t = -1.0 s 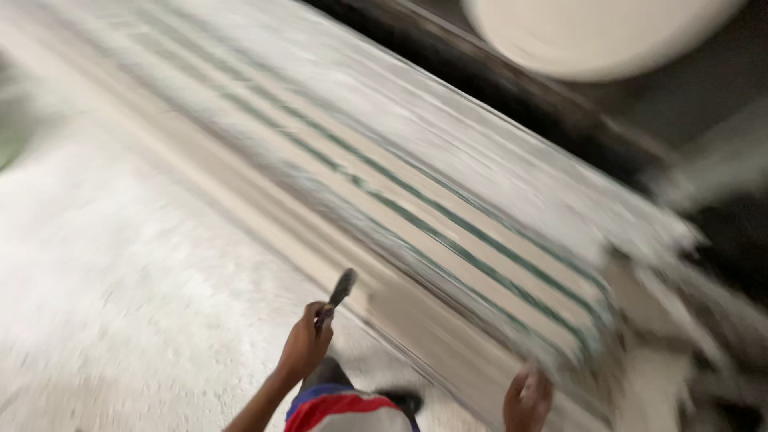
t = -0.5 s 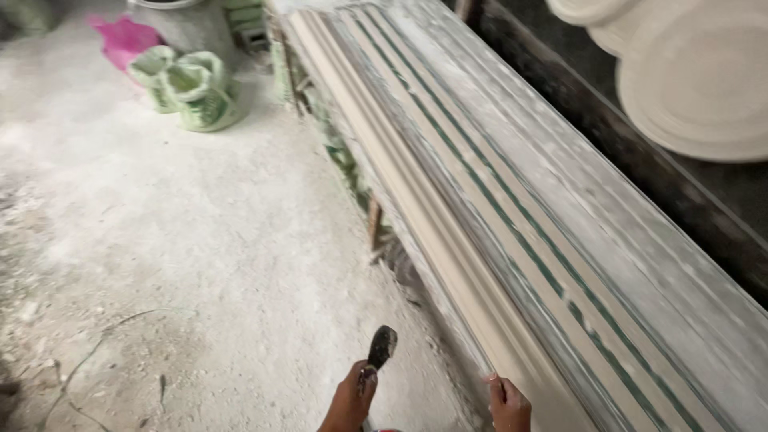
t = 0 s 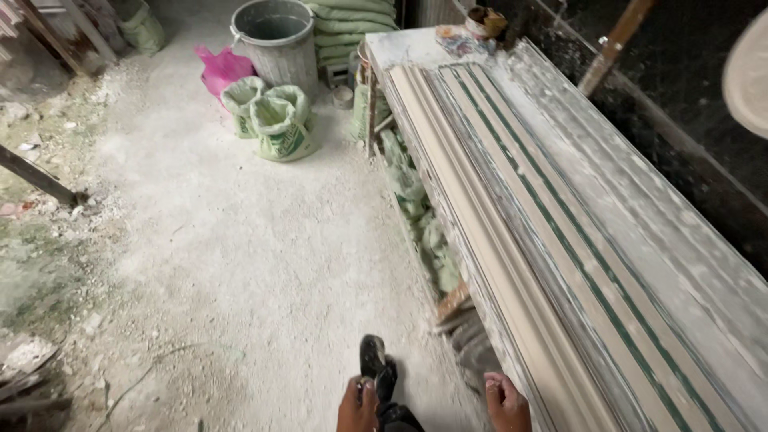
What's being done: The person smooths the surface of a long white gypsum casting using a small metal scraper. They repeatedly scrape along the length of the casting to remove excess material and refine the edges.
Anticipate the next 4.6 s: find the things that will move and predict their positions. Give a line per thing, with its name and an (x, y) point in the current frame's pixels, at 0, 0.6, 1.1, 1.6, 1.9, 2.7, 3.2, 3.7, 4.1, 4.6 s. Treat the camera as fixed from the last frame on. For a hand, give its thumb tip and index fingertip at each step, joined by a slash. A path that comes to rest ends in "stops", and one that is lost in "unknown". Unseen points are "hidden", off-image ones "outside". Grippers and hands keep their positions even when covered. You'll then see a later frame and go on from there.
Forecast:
small metal scraper: (367, 365) (360, 271) (358, 119) (379, 82) (386, 29) (374, 55) (397, 67) (400, 98) (407, 108) (408, 115)
left hand: (370, 381)/(368, 376) (360, 285)/(353, 279) (351, 127)/(354, 134) (377, 90)/(378, 91) (385, 46)/(384, 32) (376, 60)/(379, 65) (384, 71)/(399, 65) (392, 96)/(401, 90) (401, 107)/(404, 104) (403, 117)/(406, 112)
right hand: (486, 378)/(486, 377) (417, 251)/(412, 241) (409, 173)/(411, 172) (419, 120)/(418, 119) (425, 96)/(426, 98) (408, 92)/(410, 96) (384, 77)/(402, 80) (396, 102)/(407, 109) (405, 103)/(414, 110) (406, 108)/(413, 113)

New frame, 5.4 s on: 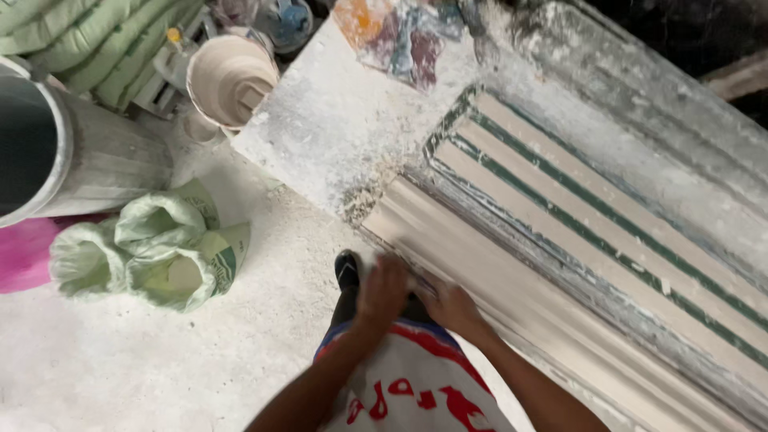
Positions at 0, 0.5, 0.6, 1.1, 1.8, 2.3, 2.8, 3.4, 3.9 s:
small metal scraper: (415, 280) (392, 255) (403, 262) (409, 270) (380, 259) (386, 265) (371, 255) (389, 256) (354, 160)
left hand: (391, 272)/(387, 256) (374, 255)/(371, 237) (372, 252)/(369, 232) (392, 271)/(390, 254) (368, 281)/(370, 243) (362, 290)/(366, 273) (349, 247)/(370, 247) (367, 244)/(382, 246) (339, 184)/(340, 175)
right hand: (411, 282)/(409, 261) (391, 263)/(391, 242) (390, 263)/(391, 244) (412, 286)/(412, 266) (392, 279)/(394, 262) (422, 341)/(426, 321) (427, 343)/(449, 346) (419, 306)/(426, 302) (410, 297)/(416, 293)

